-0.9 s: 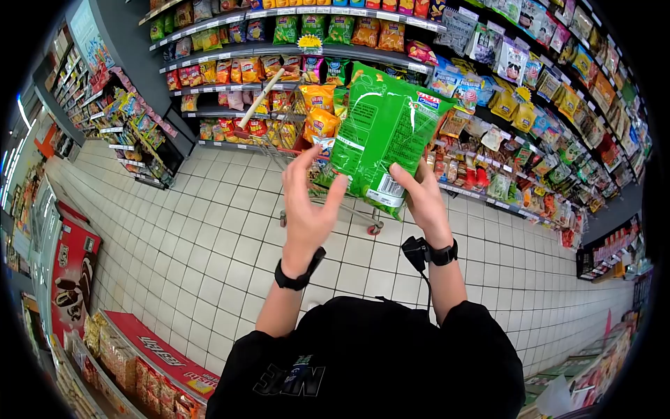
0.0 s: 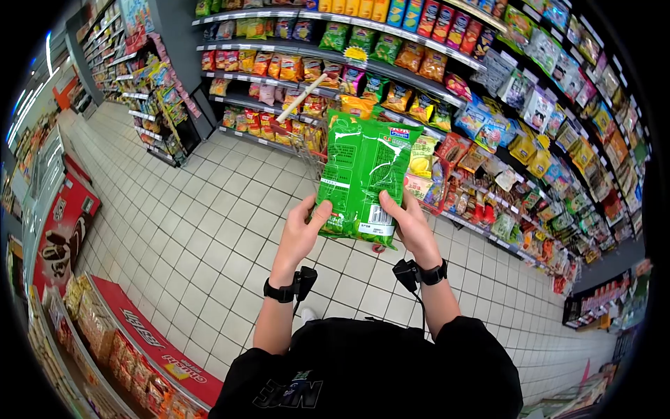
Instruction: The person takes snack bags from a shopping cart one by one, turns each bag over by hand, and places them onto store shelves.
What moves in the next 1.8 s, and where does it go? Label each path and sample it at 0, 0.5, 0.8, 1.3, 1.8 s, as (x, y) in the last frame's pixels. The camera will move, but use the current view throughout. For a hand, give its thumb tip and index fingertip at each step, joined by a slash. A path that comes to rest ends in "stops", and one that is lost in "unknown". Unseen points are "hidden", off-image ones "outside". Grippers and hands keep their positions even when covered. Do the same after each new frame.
green snack bag: (365, 178) (348, 184) (325, 171) (318, 116) (214, 87)
left hand: (329, 200)/(334, 197) (316, 210)/(323, 205) (279, 197)/(292, 187) (301, 131)/(300, 127) (218, 100)/(211, 97)
right hand: (384, 190)/(378, 180) (368, 194)/(361, 182) (346, 179)/(341, 172) (335, 118)/(329, 116) (233, 95)/(236, 90)

